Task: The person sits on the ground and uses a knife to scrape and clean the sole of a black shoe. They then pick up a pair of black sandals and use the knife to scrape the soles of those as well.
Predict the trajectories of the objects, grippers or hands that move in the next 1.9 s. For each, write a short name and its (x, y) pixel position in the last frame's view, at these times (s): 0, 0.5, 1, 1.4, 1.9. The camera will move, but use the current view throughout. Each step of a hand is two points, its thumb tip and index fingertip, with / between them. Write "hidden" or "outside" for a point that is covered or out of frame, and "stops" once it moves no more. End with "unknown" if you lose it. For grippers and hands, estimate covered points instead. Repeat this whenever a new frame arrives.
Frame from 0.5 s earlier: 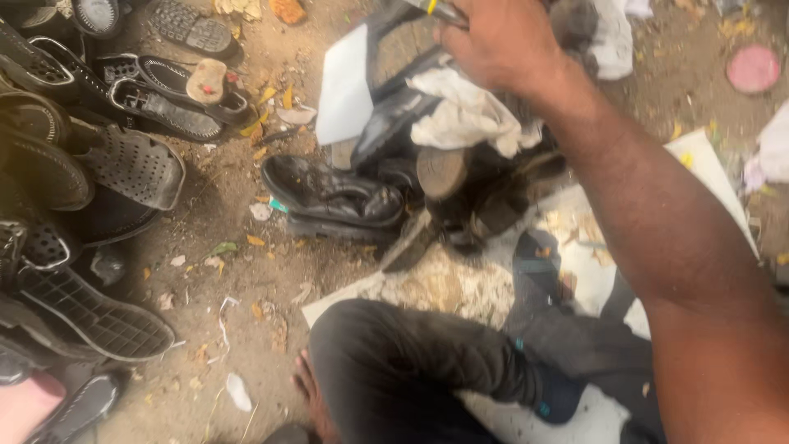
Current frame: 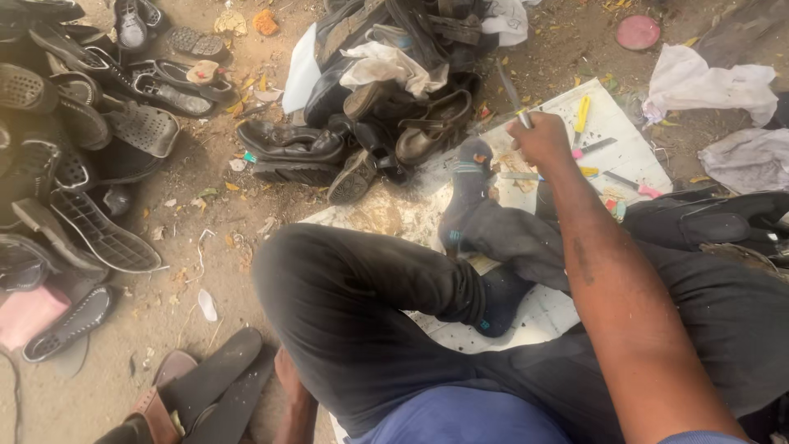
knife with yellow-banded handle: (514, 97) (536, 172) (531, 193) (559, 202) (469, 242)
small shiny black shoe: (377, 147) (377, 147) (388, 178) (434, 250) (446, 239)
left hand: (300, 325)/(303, 315) (374, 224)/(366, 208) (410, 211)/(396, 205) (420, 271)/(421, 261) (443, 255)/(446, 242)
right hand: (508, 131)/(512, 138) (535, 198)/(534, 204) (529, 224)/(531, 222) (545, 231)/(541, 227) (480, 267)/(479, 260)

